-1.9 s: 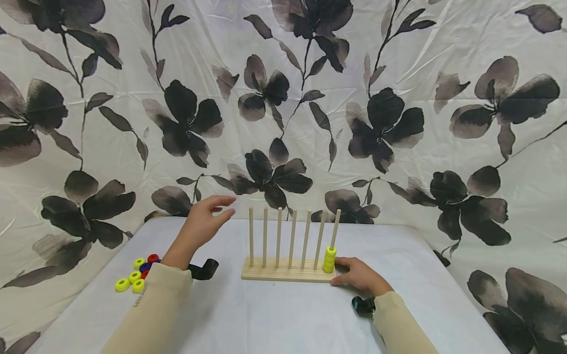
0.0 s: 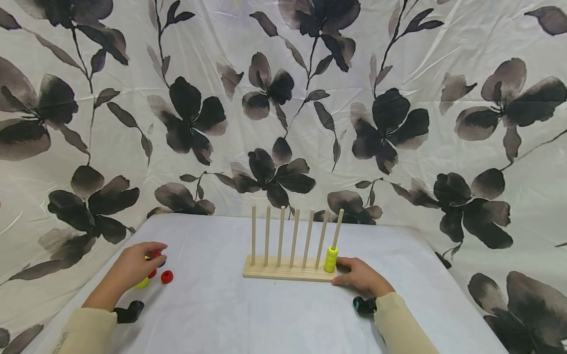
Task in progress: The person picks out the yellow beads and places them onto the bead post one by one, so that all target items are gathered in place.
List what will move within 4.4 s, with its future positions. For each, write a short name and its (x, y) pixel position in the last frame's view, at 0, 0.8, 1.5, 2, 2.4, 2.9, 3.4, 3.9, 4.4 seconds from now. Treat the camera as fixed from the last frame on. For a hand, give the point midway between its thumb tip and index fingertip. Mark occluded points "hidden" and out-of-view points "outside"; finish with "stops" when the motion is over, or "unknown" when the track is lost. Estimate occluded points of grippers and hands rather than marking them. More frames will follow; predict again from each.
yellow bead: (143, 283) (143, 283) (143, 278) (144, 281) (144, 281) (146, 277) (155, 268) (170, 260) (190, 248)
left hand: (161, 253) (149, 268) (146, 278) (139, 279) (139, 282) (144, 278) (154, 267) (167, 258) (186, 246)

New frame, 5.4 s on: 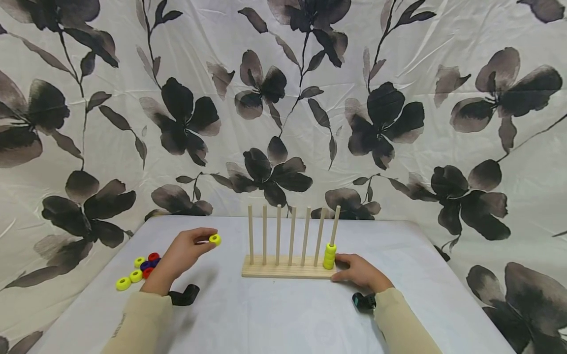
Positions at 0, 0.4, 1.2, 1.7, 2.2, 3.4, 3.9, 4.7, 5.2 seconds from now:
yellow bead: (215, 239) (225, 237) (252, 229) (265, 224) (281, 218) (317, 205) (330, 202) (339, 202) (339, 203)
left hand: (211, 236) (220, 235) (245, 228) (258, 223) (274, 217) (310, 204) (322, 203) (331, 202) (331, 202)

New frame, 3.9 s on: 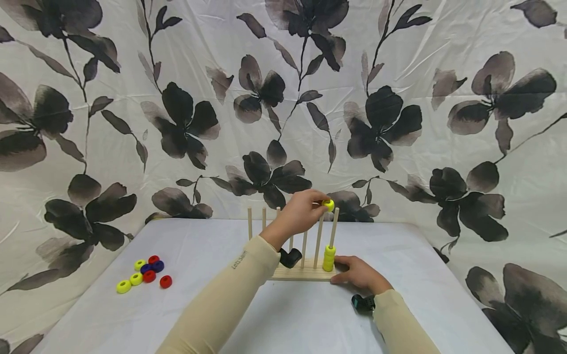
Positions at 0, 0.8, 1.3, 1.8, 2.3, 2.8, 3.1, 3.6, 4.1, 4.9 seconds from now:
yellow bead: (329, 205) (338, 204) (338, 205) (338, 207) (331, 244) stops
left hand: (321, 205) (330, 204) (330, 204) (330, 206) (328, 206) (318, 201) (308, 199) (289, 199) (269, 200) (239, 201)

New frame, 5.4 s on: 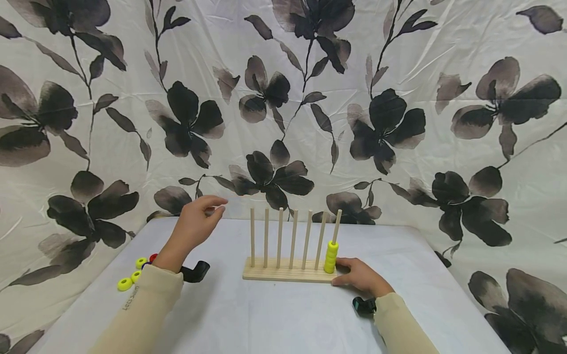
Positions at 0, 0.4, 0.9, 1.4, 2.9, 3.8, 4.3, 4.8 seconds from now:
left hand: (218, 204) (196, 208) (171, 216) (156, 225) (132, 267) (125, 282) (123, 283) (124, 279)

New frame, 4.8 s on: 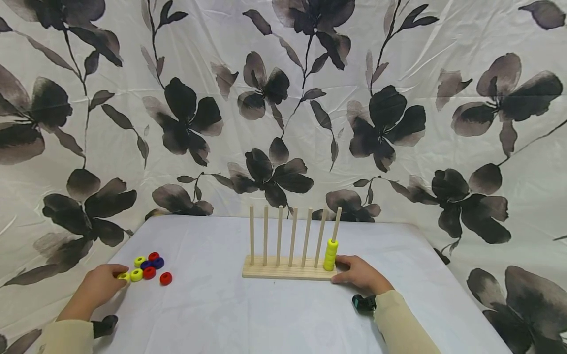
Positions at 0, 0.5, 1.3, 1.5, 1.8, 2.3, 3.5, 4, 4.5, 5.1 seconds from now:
yellow bead: (124, 277) (136, 270) (159, 262) (166, 258) (176, 254) (191, 244) (222, 221) (233, 211) (243, 203) (261, 198)
left hand: (122, 278) (132, 271) (155, 260) (160, 258) (171, 253) (186, 243) (215, 218) (226, 208) (235, 201) (253, 196)

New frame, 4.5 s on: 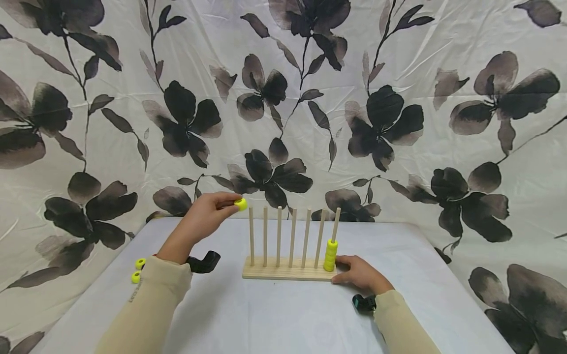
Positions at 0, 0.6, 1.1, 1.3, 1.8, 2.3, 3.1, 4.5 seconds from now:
yellow bead: (241, 204) (259, 199) (271, 198) (277, 198) (288, 197) (302, 198) (319, 199) (336, 205)
left hand: (234, 202) (251, 197) (264, 197) (269, 197) (282, 196) (295, 198) (312, 198) (329, 202)

